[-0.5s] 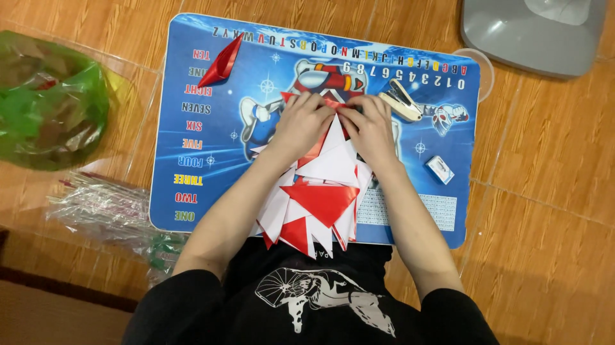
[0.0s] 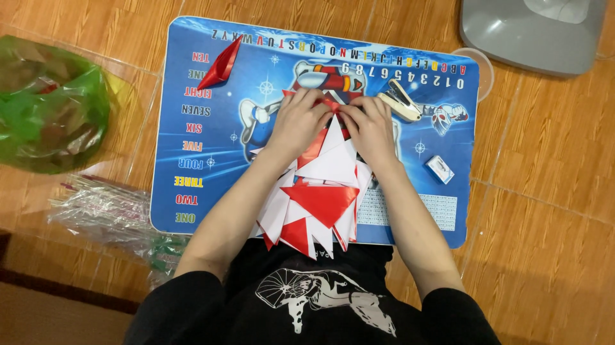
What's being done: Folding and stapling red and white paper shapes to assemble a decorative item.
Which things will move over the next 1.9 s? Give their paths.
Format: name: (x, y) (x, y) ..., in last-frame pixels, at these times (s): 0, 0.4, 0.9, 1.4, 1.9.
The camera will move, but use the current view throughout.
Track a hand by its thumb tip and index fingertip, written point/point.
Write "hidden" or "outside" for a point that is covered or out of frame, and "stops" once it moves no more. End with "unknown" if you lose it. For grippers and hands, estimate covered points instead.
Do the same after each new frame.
left hand: (329, 117)/(328, 111) (330, 108)/(330, 101) (327, 105)/(325, 97) (319, 104)/(318, 95) (322, 107)/(322, 102)
right hand: (343, 117)/(343, 109) (346, 113)/(346, 102) (340, 125)/(341, 107) (345, 131)/(343, 104) (349, 131)/(343, 103)

